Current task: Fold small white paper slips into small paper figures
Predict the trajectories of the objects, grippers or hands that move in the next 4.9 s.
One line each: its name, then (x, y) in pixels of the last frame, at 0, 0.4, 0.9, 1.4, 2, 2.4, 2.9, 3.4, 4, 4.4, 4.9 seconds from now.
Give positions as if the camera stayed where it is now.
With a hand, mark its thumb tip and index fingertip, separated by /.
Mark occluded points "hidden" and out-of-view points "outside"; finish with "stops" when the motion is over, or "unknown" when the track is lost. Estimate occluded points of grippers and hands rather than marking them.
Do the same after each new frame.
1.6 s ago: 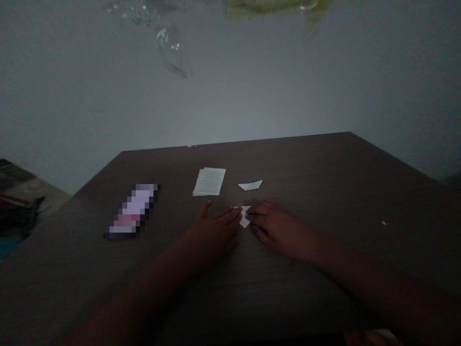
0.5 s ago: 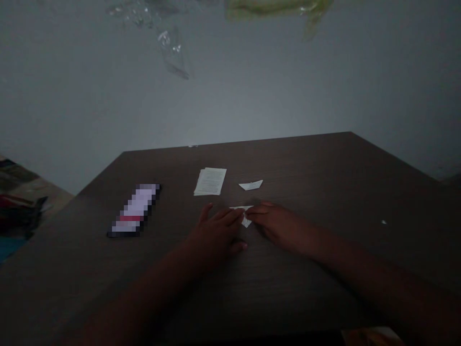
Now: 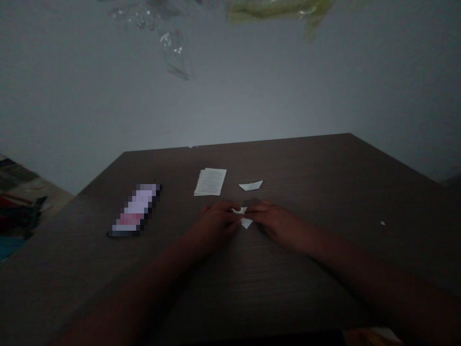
left hand: (235, 221)/(244, 221) (235, 220)/(243, 219) (240, 226)/(245, 222) (241, 225)/(245, 221) (239, 223)/(243, 219) (238, 224)/(243, 218) (235, 221)/(242, 218) (228, 219)/(239, 219) (245, 230)/(242, 222) (242, 231)/(242, 222) (232, 223)/(239, 221)
right hand: (258, 222)/(233, 222) (250, 224)/(236, 224) (244, 229)/(240, 224) (244, 228)/(241, 224) (244, 229)/(239, 224) (245, 230)/(242, 225) (246, 228)/(242, 225) (247, 227)/(242, 225) (255, 225)/(242, 229) (252, 228)/(244, 231) (248, 228)/(243, 229)

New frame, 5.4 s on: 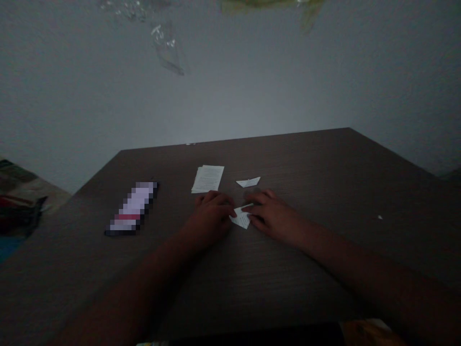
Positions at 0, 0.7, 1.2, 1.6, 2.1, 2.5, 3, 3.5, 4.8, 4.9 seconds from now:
small folded white paper slip: (242, 216) (244, 220) (245, 221) (247, 220) (249, 221) (250, 222) (250, 222) (252, 222) (245, 225) (245, 225)
left hand: (224, 219)/(234, 220) (236, 229)/(245, 225) (236, 228)/(244, 224) (239, 231)/(245, 223) (239, 229)/(245, 222) (239, 231)/(248, 223) (237, 233)/(246, 223) (239, 234)/(249, 225) (233, 225)/(243, 219) (233, 227)/(241, 222)
right hand: (248, 218)/(239, 214) (251, 214)/(249, 210) (252, 212)/(252, 206) (256, 206)/(256, 202) (251, 215)/(249, 214) (253, 214)/(248, 214) (258, 224)/(249, 218) (254, 212)/(250, 215) (246, 220)/(245, 218) (246, 220)/(245, 219)

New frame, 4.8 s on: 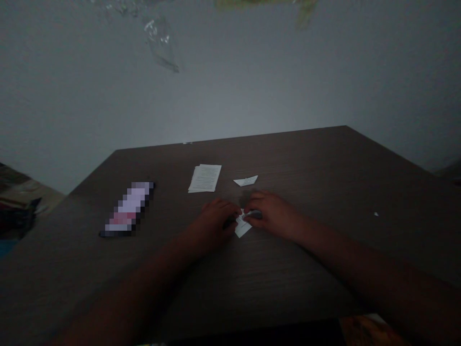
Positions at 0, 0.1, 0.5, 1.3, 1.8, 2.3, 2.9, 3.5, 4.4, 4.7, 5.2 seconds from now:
small folded white paper slip: (243, 224) (243, 224) (243, 224) (242, 219) (243, 219) (242, 222) (242, 222) (241, 221) (238, 212) stops
left hand: (231, 225)/(240, 218) (230, 226)/(238, 221) (230, 230)/(236, 234) (236, 228)/(240, 223) (236, 229)/(243, 220) (228, 233)/(240, 226) (226, 230)/(235, 226) (234, 226)/(240, 222) (230, 211)/(234, 213) (229, 211)/(232, 211) (228, 211)/(232, 208)
right hand: (244, 219)/(243, 217) (244, 219)/(243, 218) (243, 219)/(243, 218) (248, 222)/(243, 221) (249, 227)/(242, 225) (254, 227)/(244, 229) (248, 230)/(244, 227) (244, 219)/(244, 225) (244, 217)/(238, 219) (242, 228)/(236, 218) (241, 227)/(236, 217)

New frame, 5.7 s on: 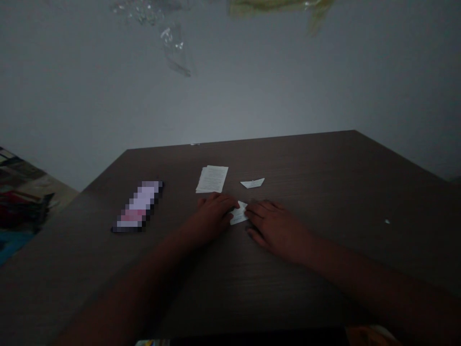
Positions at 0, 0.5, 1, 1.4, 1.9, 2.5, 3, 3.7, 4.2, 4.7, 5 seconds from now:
small folded white paper slip: (240, 213) (243, 214) (245, 212) (246, 212) (251, 222) stops
left hand: (226, 216)/(238, 210) (232, 220)/(240, 218) (233, 220)/(240, 215) (235, 222)/(242, 217) (238, 227)/(247, 222) stops
right hand: (248, 230)/(242, 219) (252, 224)/(242, 215) (260, 211)/(252, 204) (257, 212)/(250, 204) (250, 224)/(248, 217) (249, 223)/(251, 216) (258, 202)/(261, 203) (257, 202)/(261, 202) (249, 226)/(252, 218) (258, 202)/(262, 200) (258, 200)/(258, 201)

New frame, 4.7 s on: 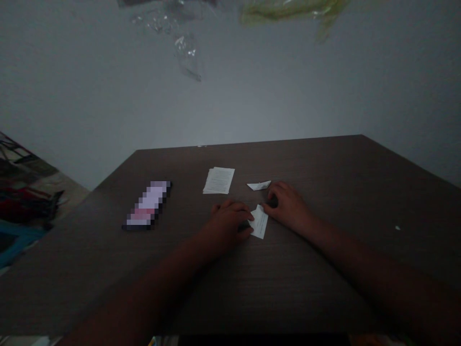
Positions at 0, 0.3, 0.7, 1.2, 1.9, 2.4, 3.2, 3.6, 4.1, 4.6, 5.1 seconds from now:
small folded white paper slip: (258, 222) (259, 221) (257, 221) (256, 221) (253, 222) (253, 223) (263, 192) (253, 209) (254, 219) (255, 220) (252, 216)
left hand: (246, 230)/(253, 223) (246, 230)/(253, 223) (245, 229)/(253, 223) (245, 229)/(251, 212) (240, 229)/(243, 209) (241, 229)/(245, 207) (238, 207)/(241, 188) (236, 218)/(248, 208) (245, 232)/(254, 219) (244, 229)/(255, 218) (242, 221)/(248, 225)
right hand: (263, 204)/(268, 202) (264, 202)/(263, 203) (262, 207)/(263, 207) (265, 211)/(262, 209) (261, 217)/(258, 211) (261, 218)/(258, 211) (275, 193)/(275, 196) (253, 233)/(251, 227) (258, 223)/(250, 217) (258, 229)/(251, 221) (258, 215)/(255, 219)

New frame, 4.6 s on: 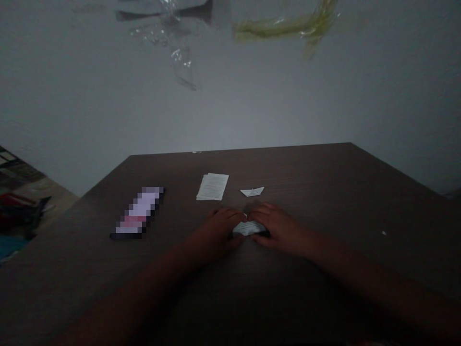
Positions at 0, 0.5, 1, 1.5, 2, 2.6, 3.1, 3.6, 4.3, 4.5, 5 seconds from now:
small folded white paper slip: (249, 227) (246, 222) (241, 219) (241, 219) (241, 219) (241, 219) (241, 218) (242, 217) (241, 218) (242, 219) (246, 222)
left hand: (237, 236)/(248, 224) (236, 228)/(242, 232) (233, 220)/(233, 225) (230, 219)/(235, 218) (229, 220)/(236, 218) (228, 223)/(238, 224) (232, 228)/(238, 221) (234, 228)/(237, 223) (234, 231)/(237, 224) (235, 231)/(239, 224) (234, 231)/(243, 224)
right hand: (252, 236)/(244, 228) (251, 221)/(248, 226) (250, 226)/(240, 226) (243, 244)/(231, 226) (243, 252)/(230, 232) (242, 253)/(231, 232) (243, 246)/(230, 231) (244, 246)/(231, 231) (250, 236)/(239, 219) (250, 230)/(240, 217) (254, 218)/(253, 223)

